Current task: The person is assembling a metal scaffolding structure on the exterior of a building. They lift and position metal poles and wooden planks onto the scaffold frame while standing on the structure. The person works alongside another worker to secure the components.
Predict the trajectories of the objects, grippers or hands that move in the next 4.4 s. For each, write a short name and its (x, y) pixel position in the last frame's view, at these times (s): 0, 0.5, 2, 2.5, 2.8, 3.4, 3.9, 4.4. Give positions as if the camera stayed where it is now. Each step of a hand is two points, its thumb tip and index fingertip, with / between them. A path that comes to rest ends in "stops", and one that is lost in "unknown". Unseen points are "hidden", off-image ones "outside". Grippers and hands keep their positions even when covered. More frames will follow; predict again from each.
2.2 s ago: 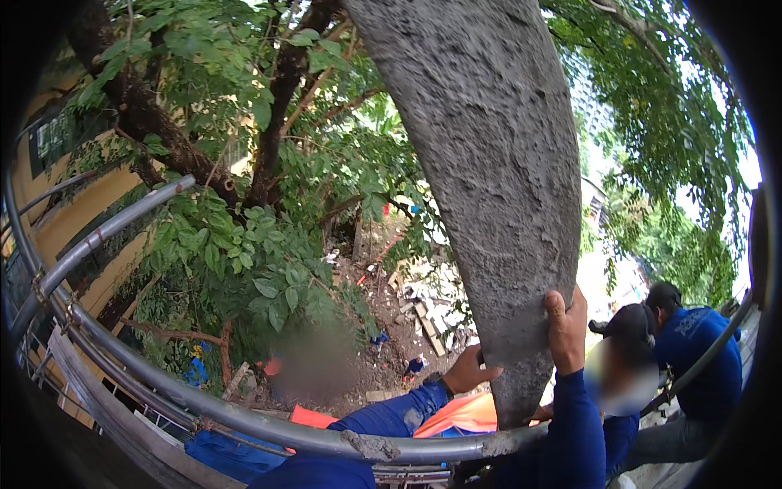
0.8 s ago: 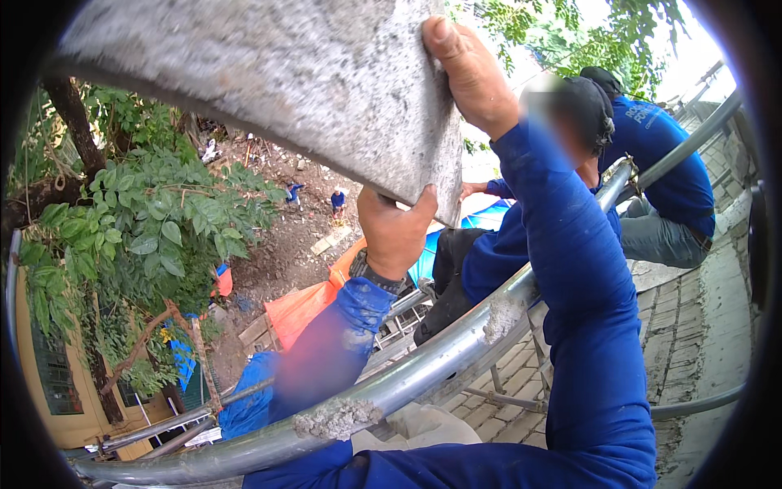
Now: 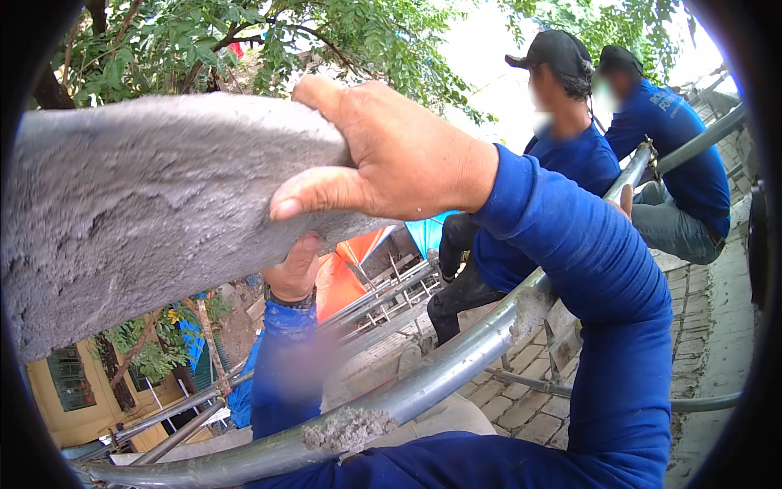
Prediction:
long cement-coated metal scaffold plank: (208, 196) (211, 223) (161, 327) (243, 379) (227, 387) (231, 389) (152, 352) (148, 320)
left hand: (312, 237)/(282, 190) (260, 279)/(247, 212) (253, 359)/(220, 326) (226, 399)/(224, 374) (224, 377)/(224, 372) (165, 410)/(174, 410) (242, 362)/(243, 344) (300, 341)/(287, 329)
right hand: (288, 213)/(315, 127) (293, 260)/(306, 170) (308, 304)/(292, 267) (343, 385)/(324, 351) (270, 390)/(254, 355) (298, 366)/(294, 341) (358, 325)/(352, 300) (389, 311)/(382, 277)

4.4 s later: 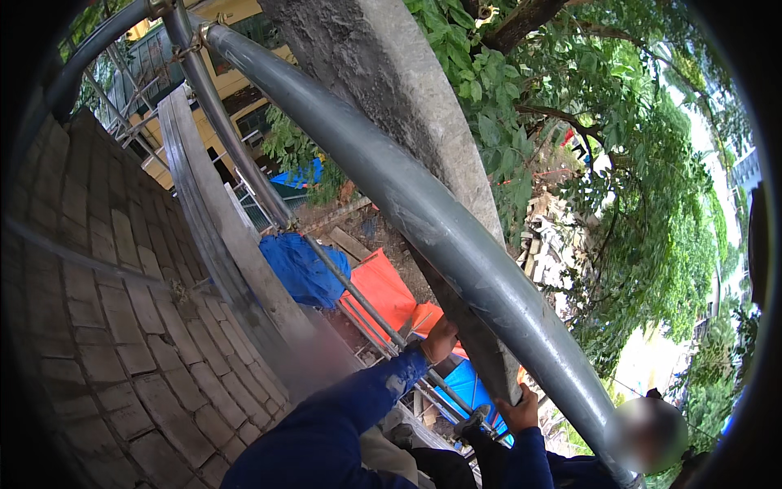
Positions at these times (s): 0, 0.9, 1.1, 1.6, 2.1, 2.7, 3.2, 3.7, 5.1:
long cement-coated metal scaffold plank: (422, 147) (421, 233) (416, 238) (380, 251) (305, 262) (268, 241) (310, 329) (324, 347) (259, 272)
left hand: (466, 332)/(471, 315) (438, 326)/(444, 334) (443, 337)/(442, 341) (416, 342)/(419, 348) (372, 348)/(381, 343) (279, 282)/(299, 270) (256, 289)/(280, 285) (261, 294)/(279, 288) (236, 259)/(262, 255)
right hand: (497, 400)/(521, 382) (486, 395)/(497, 384) (486, 399)/(498, 388) (464, 400)/(480, 389) (434, 403)/(448, 393) (369, 357)/(384, 344) (353, 373)/(367, 362) (376, 389)/(388, 378) (373, 388)/(388, 371)

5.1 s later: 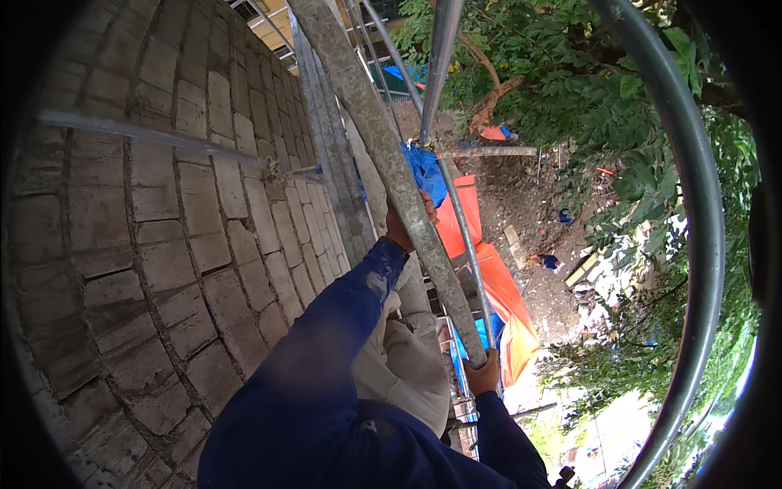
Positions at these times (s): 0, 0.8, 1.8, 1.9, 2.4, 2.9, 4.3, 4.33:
long cement-coated metal scaffold plank: (409, 208) (358, 123) (321, 144) (314, 151) (309, 139) (330, 97) (369, 91) (366, 85)
left hand: (391, 188)/(426, 197) (316, 69)/(332, 66) (351, 173)/(351, 173) (345, 177)/(345, 177) (346, 176)/(349, 174) (324, 98)/(332, 97) (362, 80)/(366, 76) (363, 73)/(366, 69)
right hand: (464, 360)/(484, 351) (410, 242)/(426, 232) (409, 282)/(424, 261) (411, 292)/(426, 280) (412, 293)/(428, 284) (387, 212)/(401, 208) (417, 195)/(425, 209) (412, 184)/(421, 200)

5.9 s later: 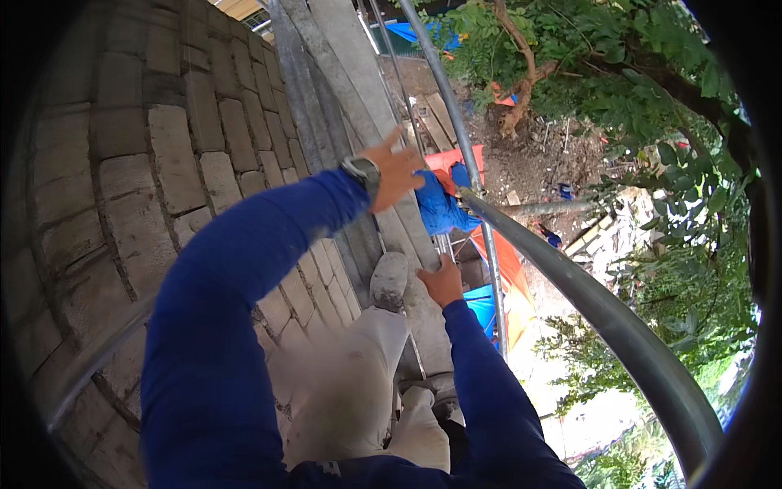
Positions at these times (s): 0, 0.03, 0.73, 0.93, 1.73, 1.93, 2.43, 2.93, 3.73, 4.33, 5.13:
long cement-coated metal scaffold plank: (397, 202) (406, 216) (389, 183) (399, 194) (409, 265) (409, 265) (359, 170) (363, 171) (382, 161) (381, 134) (388, 141)
left hand: (388, 184)/(413, 175) (393, 200)/(417, 191) (351, 138)/(364, 125) (363, 165)/(377, 158) (324, 325)/(319, 316) (340, 285)/(334, 281) (363, 185)/(344, 186) (350, 183)/(339, 174) (381, 172)/(358, 162) (372, 140)/(355, 139) (368, 116)/(337, 112)
right hand: (416, 270)/(434, 259) (409, 256)/(428, 244) (469, 289)/(486, 268) (519, 322)/(563, 288) (601, 283)/(621, 273) (603, 276)/(622, 268) (609, 314)/(633, 291) (584, 290)/(625, 279) (603, 311)/(631, 295) (597, 317)/(632, 301) (595, 342)/(631, 319)

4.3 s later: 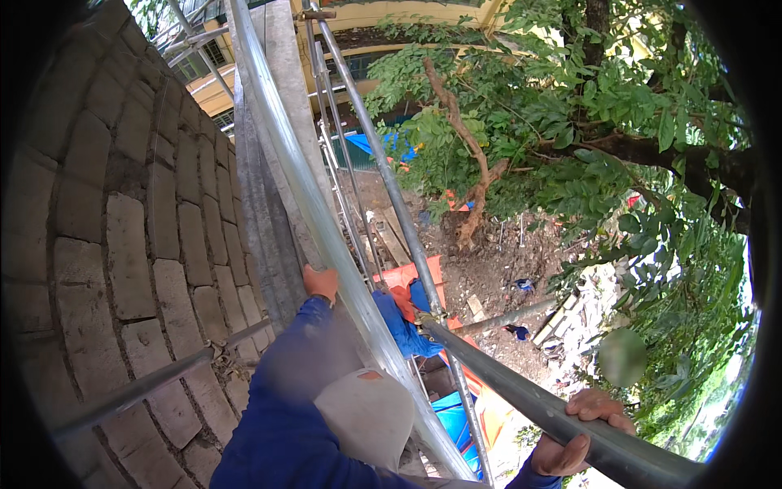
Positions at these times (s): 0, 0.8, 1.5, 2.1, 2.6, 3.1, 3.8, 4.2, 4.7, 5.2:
long cement-coated metal scaffold plank: (336, 263) (352, 267) (334, 258) (334, 265) (388, 353) (397, 365) (386, 347) (307, 317) (335, 307) (348, 311)
left hand: (328, 268)/(310, 265) (323, 243)/(293, 236) (350, 319)/(329, 305) (293, 219)/(274, 210) (353, 313)/(340, 297) (347, 287)/(336, 276) (324, 290)/(327, 291) (368, 332)/(343, 323) (345, 289)/(329, 280) (309, 245)/(301, 237)
right hand: (584, 440)/(621, 409) (585, 462)/(621, 424) (588, 453)/(623, 417) (580, 450)/(623, 413) (570, 400)/(616, 383) (578, 404)/(627, 377) (568, 390)/(606, 361) (592, 417)/(615, 391) (596, 421)/(617, 397) (566, 409)/(613, 384)

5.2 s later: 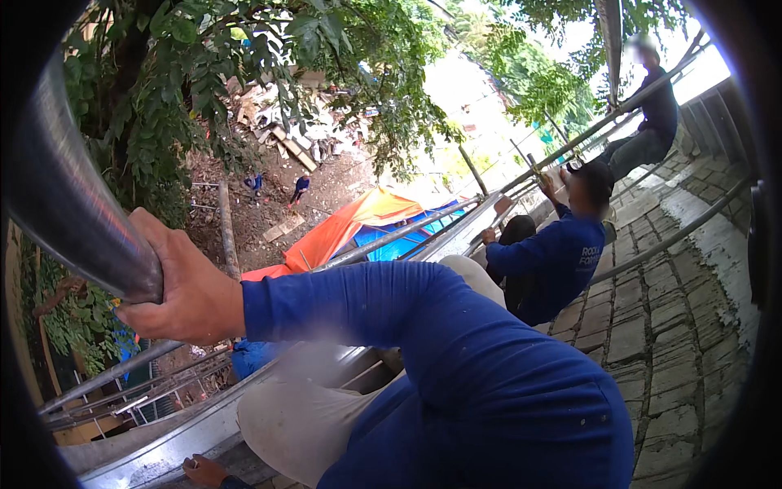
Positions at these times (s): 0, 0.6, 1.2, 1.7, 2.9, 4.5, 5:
long cement-coated metal scaffold plank: (202, 440) (200, 432) (230, 486) stops
left hand: (190, 453)/(188, 459) (259, 383)/(248, 375) outside unknown
right hand: (133, 319)/(115, 249) (147, 278)/(143, 246) (149, 272)/(139, 248) (152, 265)/(139, 251) (180, 244)/(168, 229) outside/(269, 487) (162, 325)/(166, 316)

